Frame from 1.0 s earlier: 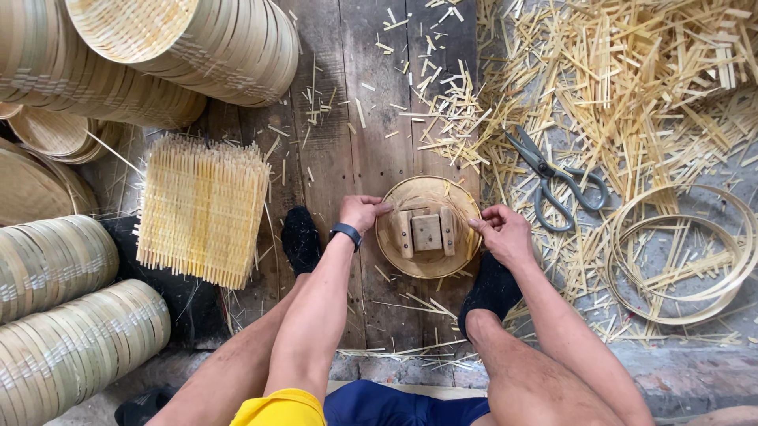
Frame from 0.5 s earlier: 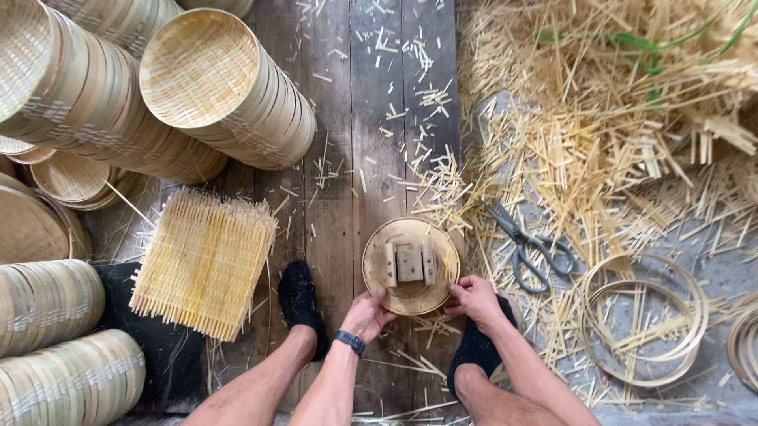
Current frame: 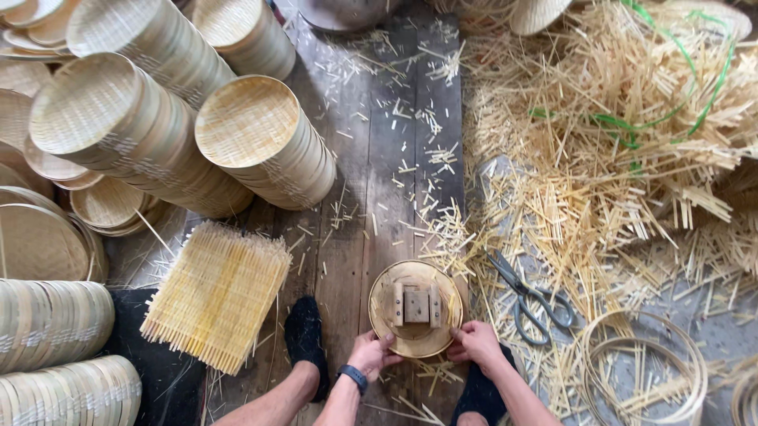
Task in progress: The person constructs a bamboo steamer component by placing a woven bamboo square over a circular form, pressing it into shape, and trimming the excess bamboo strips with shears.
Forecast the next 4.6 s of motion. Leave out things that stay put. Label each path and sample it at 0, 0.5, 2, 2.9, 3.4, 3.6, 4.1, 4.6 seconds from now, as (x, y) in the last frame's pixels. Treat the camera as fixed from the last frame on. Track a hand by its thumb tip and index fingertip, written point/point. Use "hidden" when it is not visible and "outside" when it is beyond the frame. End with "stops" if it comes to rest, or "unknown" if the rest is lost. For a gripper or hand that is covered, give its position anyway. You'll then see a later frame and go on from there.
small round woven bamboo tray: (415, 309) (404, 298) (377, 138) (405, 82) stops
round wooden form with block handle: (416, 306) (444, 292) (499, 307) (422, 286) (429, 276) stops
woven bamboo square mat: (217, 298) (217, 298) (217, 298) (217, 298) (217, 298) (217, 298) (234, 293) (235, 290)
left hand: (392, 333)/(394, 328) (411, 287)/(411, 271) (375, 227)/(384, 231) (370, 274)/(359, 262) (286, 311)/(255, 282) (277, 312)/(245, 277) (276, 322)/(246, 300) (234, 303)/(239, 297)
right hand: (452, 329)/(455, 334) (425, 314)/(461, 289) (514, 325)/(515, 303) (468, 309)/(463, 299) (480, 320)/(479, 316) (481, 320)/(480, 316) (483, 323)/(482, 319) (480, 327)/(479, 323)

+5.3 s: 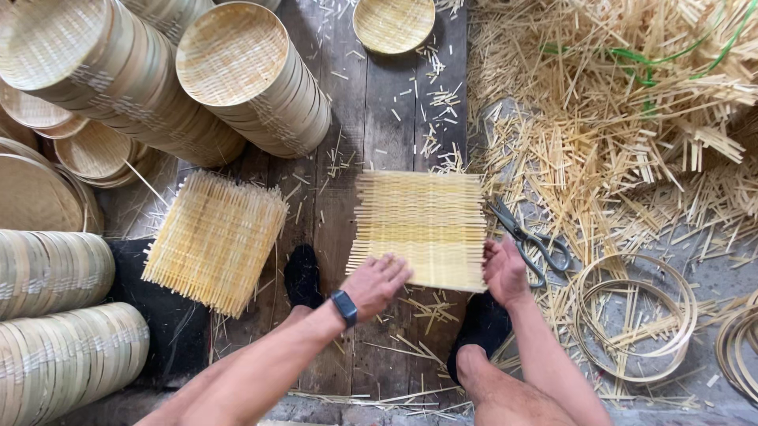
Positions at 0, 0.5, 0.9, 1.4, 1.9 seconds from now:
woven bamboo square mat: (419, 231) (410, 222) stops
left hand: (391, 280)/(412, 265) (371, 233)/(364, 226) (369, 233)/(364, 228) (367, 236)/(356, 230) (372, 235)/(352, 228)
right hand: (508, 234)/(479, 239) (459, 239)/(462, 233) (457, 237)/(460, 234) (454, 241)/(458, 240) (454, 243)/(460, 242)

